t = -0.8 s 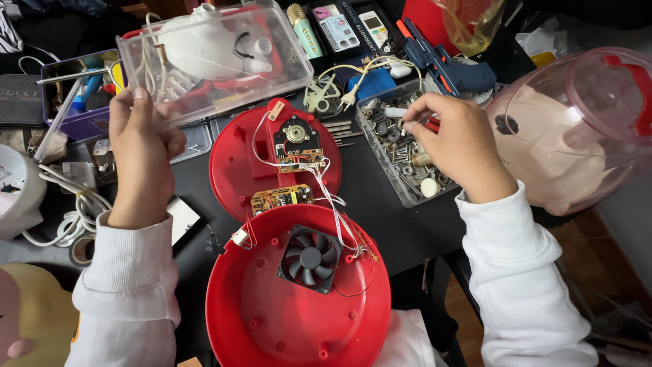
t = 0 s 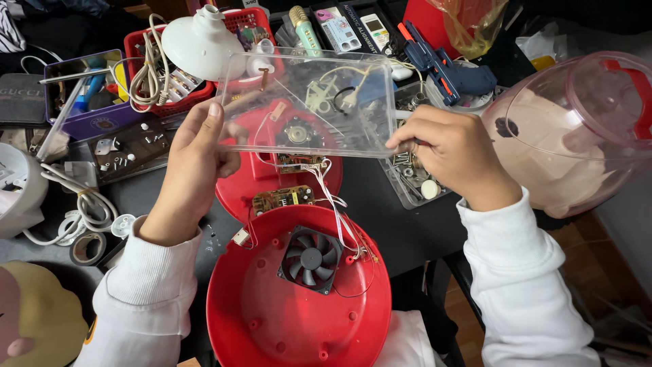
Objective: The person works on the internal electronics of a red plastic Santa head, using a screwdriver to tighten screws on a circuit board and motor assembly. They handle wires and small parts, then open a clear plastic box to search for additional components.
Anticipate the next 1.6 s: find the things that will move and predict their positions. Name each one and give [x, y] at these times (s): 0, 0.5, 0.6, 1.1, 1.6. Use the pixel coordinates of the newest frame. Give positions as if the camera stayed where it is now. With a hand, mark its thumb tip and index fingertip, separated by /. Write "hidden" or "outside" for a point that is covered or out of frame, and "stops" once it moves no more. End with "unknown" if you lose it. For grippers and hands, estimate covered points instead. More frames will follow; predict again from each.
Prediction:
clear plastic box lid: [308, 104] [388, 86] [398, 101] [406, 138] [395, 139]
red-handled screwdriver: [473, 125] [503, 124] [526, 169] [500, 184] [473, 200]
left hand: [215, 101]/[231, 92] [253, 132]/[255, 107] [265, 148]/[265, 117] [286, 175]/[278, 130] [286, 176]/[279, 134]
right hand: [389, 136]/[393, 147] [446, 141]/[421, 149] [443, 154]/[428, 164] [455, 201]/[437, 205] [436, 190]/[437, 179]

